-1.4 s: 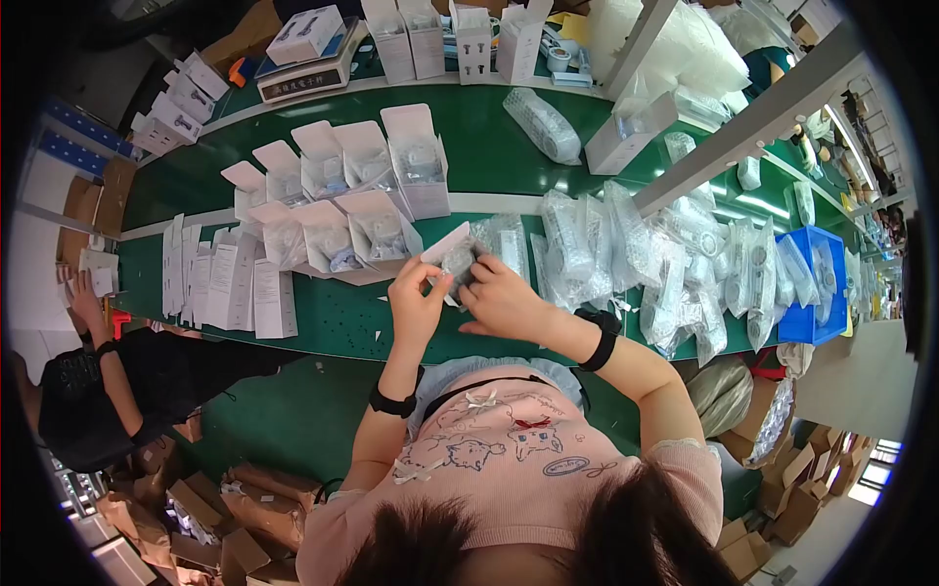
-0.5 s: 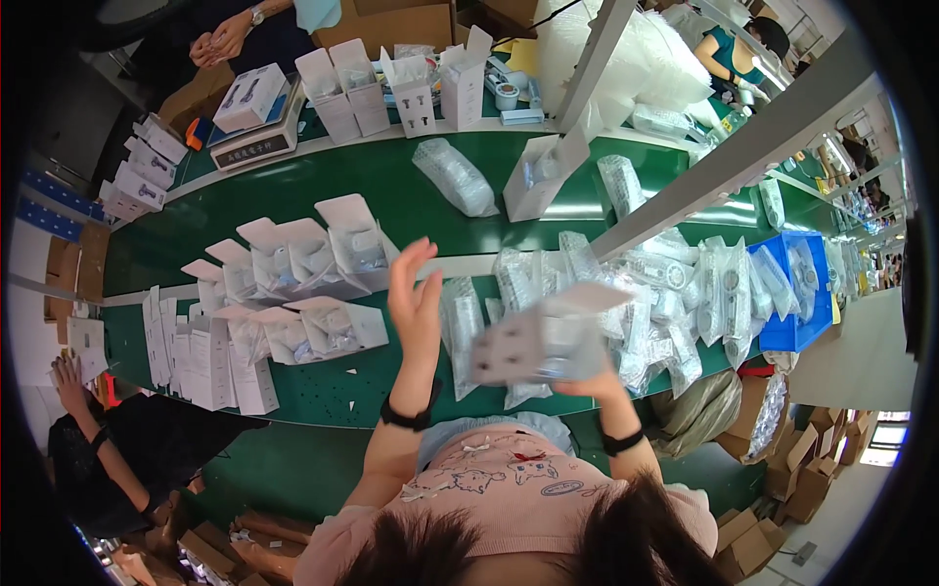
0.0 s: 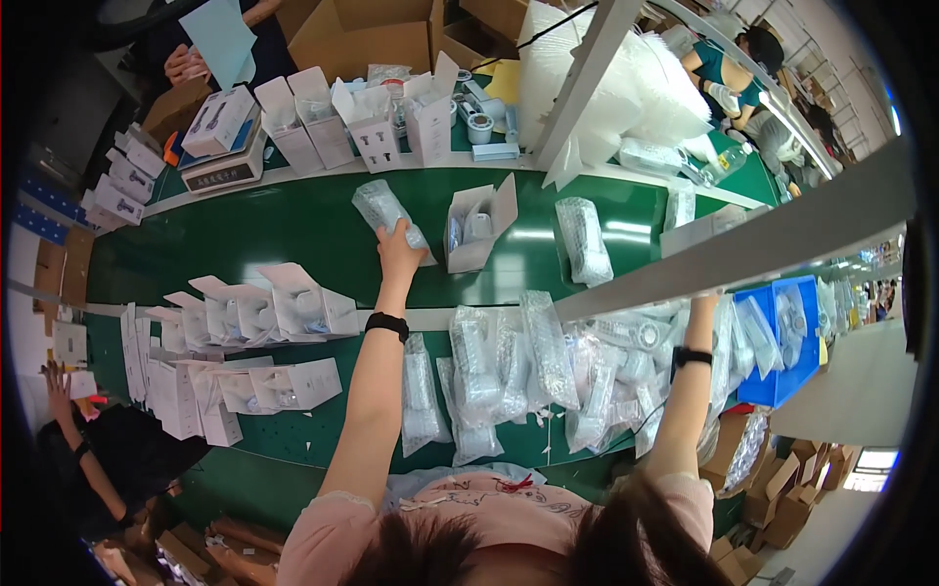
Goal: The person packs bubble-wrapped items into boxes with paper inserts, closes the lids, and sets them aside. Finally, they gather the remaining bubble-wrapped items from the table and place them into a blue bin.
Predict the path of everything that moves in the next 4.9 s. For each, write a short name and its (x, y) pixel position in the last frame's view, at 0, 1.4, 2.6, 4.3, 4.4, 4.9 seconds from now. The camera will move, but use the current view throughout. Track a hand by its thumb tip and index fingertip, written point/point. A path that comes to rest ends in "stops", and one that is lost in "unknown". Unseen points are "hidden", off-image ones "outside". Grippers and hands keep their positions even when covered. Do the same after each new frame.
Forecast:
white product box: (704, 233) hidden hidden (574, 276) stops
bubble-wrapped handheld fan: (389, 217) (416, 430) (463, 440) hidden hidden hidden
bubble-wrapped handheld fan: (584, 239) (584, 239) (584, 239) (584, 239) (584, 239) (461, 284)
left hand: (423, 252)/(409, 227) (217, 414)/(184, 395) (385, 470)/(355, 427) (380, 460)/(335, 441) (378, 460)/(335, 442) (376, 451)/(332, 431)
right hand: (710, 265)/(735, 259) (444, 415)/(434, 387) (496, 443)/(529, 390) (452, 326)/(443, 290) (494, 229)/(507, 193) (458, 315)/(457, 283)

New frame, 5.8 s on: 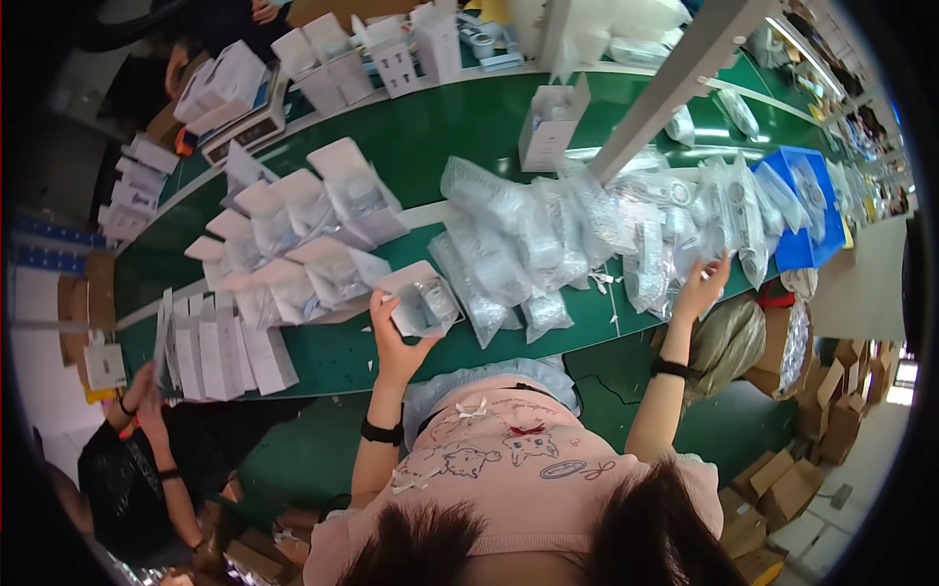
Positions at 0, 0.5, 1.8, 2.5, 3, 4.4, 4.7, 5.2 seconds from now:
white product box: (421, 300) (414, 296) (380, 237) stops
bubble-wrapped handheld fan: (487, 192) (487, 192) (479, 184) (429, 173) (483, 363) hidden hidden hidden
white product box: hidden hidden (208, 347) (198, 330) (427, 288) (408, 310) (399, 316) (400, 315)
left hand: (435, 326)/(393, 300) (411, 303)/(399, 302) (241, 366)/(224, 366) (224, 354)/(182, 353) (449, 352)/(376, 300) (427, 339)/(386, 314) (412, 333)/(394, 323) (395, 307)/(386, 314)
right hand: (699, 262)/(720, 252) (464, 333)/(443, 319) (442, 205)/(433, 183) (451, 200)/(450, 142) (491, 329)/(499, 262) (665, 291)/(685, 280) (689, 285)/(708, 278) (428, 342)/(413, 329)

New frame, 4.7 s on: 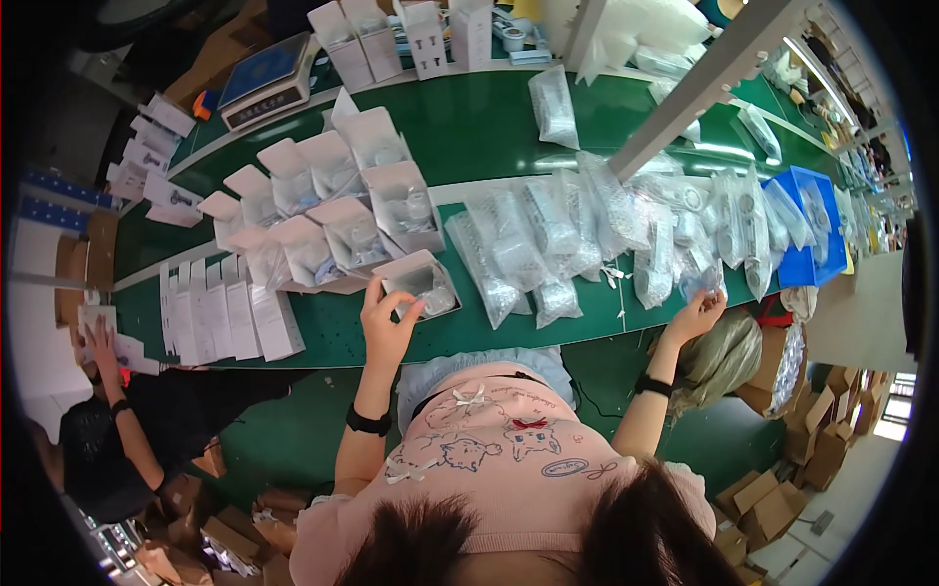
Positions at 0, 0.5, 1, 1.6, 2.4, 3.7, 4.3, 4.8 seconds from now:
white product box: (418, 286) (412, 287) (466, 290) (572, 160) (637, 79) stops
bubble-wrapped handheld fan: (553, 105) (553, 105) (553, 105) (553, 105) (553, 105) (514, 340) (502, 249) hidden
white product box: hidden hidden hidden hidden (189, 332) (459, 277) (432, 253) (439, 276)
left hand: (425, 307)/(408, 295) (410, 279)/(401, 286) (422, 292)/(414, 302) (542, 272)/(543, 256) (203, 315)/(173, 324) (421, 339)/(402, 291) (466, 320)/(432, 278) (456, 319)/(412, 296)
right hand: (696, 287)/(714, 282) (442, 317)/(429, 302) (489, 332)/(491, 275) (718, 107)/(730, 107) (510, 128)/(515, 123) (493, 287)/(480, 242) (501, 257)/(583, 210) (602, 247)/(597, 241)

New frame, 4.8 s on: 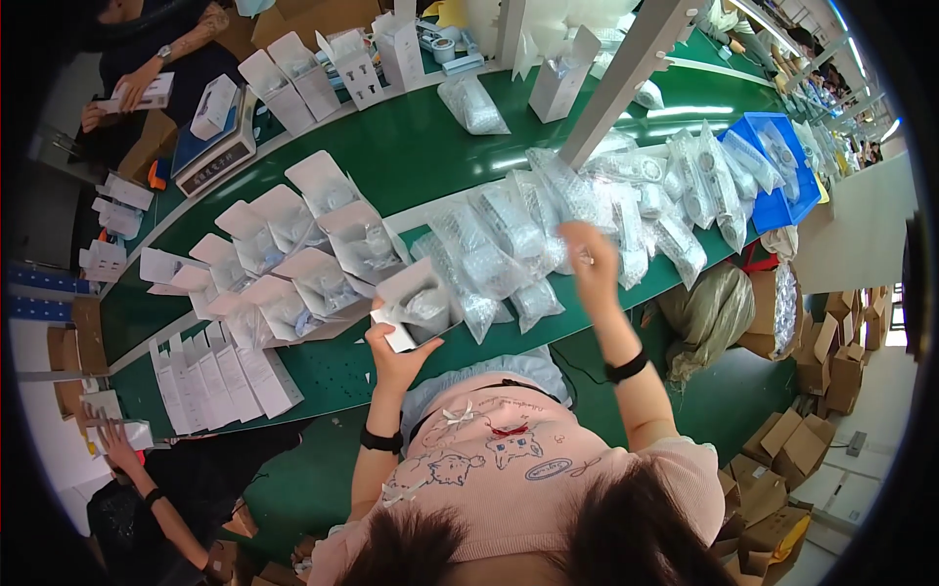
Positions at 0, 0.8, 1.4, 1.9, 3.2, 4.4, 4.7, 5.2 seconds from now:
white product box: (365, 243) (365, 243) (365, 243) (365, 243) (365, 243) (363, 252) (398, 229) (618, 183)
white product box: (415, 303) (388, 317) (355, 345) (362, 341) hidden (612, 10) stops
pair of open white boxes: (273, 229) (273, 229) (273, 229) (273, 229) (273, 229) (274, 242) (273, 244) (259, 173)
left hand: (440, 342)/(393, 329) (406, 330)/(391, 327) (396, 318)/(383, 314) (401, 320)/(388, 320) (489, 248)/(483, 236) (261, 222)/(253, 223) (259, 224)/(254, 222) (199, 161)/(204, 148)
right hand: (569, 243)/(563, 237) (622, 174)/(621, 165) (434, 330)/(415, 332) (432, 348)/(417, 334) (613, 66)/(624, 64) (391, 279)/(368, 219) (419, 260)/(409, 192) (641, 222)/(658, 156)

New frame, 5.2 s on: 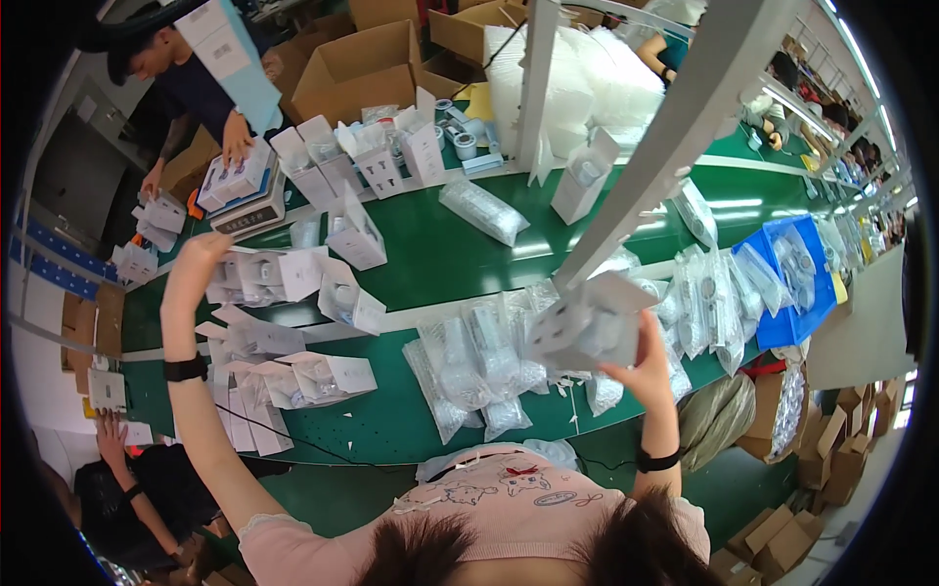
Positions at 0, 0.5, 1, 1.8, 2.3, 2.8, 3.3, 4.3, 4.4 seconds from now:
white product box: (590, 325) (647, 208) (639, 182) (574, 184) stops
pair of open white boxes: (270, 275) (247, 211) (440, 233) (418, 252) (340, 260) stops
white product box: (349, 297) (349, 297) (349, 297) (349, 297) (349, 297) (317, 277) (689, 263) (580, 193) (580, 193)
left hand: (220, 256)/(224, 246) (171, 169)/(179, 152) (424, 196)/(424, 196) (415, 210)/(414, 202) (151, 404)/(126, 378) (293, 384)/(283, 354) (287, 369)/(286, 361) (294, 376)/(294, 372) (295, 374)/(295, 370)
right hand: (599, 371)/(634, 302) (655, 193)/(684, 171) (668, 197)/(685, 184) (551, 290)/(551, 268) (315, 308)/(304, 258) (334, 322)/(329, 264) (675, 288)/(701, 267) (415, 226)/(408, 211) (384, 220)/(375, 205)

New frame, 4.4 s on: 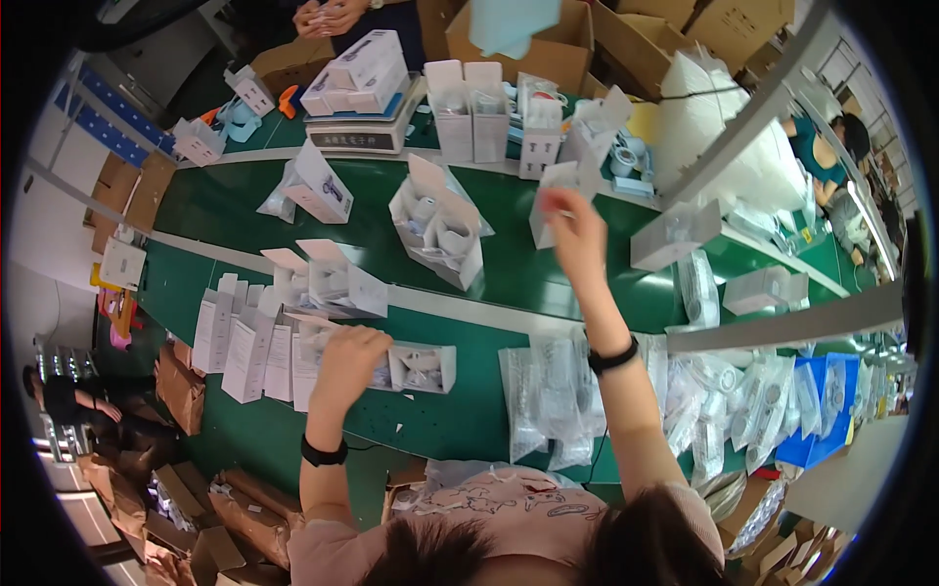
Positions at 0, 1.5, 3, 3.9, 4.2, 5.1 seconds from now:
three open white boxes: (377, 363) (377, 363) (783, 382) (703, 255) stops
bubble-wrapped handheld fan: (521, 403) (500, 416) (459, 395) stops
bubble-wrapped handheld fan: (698, 287) (698, 287) (698, 287) (698, 287) (698, 287) (468, 286)
left hand: (382, 351)/(384, 346) (339, 371)/(311, 345) (748, 409)/(760, 376) (705, 287)/(688, 259) (717, 396)/(714, 362) (276, 269)/(266, 236)
right hand: (559, 220)/(555, 200) (501, 421)/(517, 365) (788, 432)/(810, 393) (743, 304)/(746, 266) (772, 335)/(779, 310) (461, 299)/(469, 267)

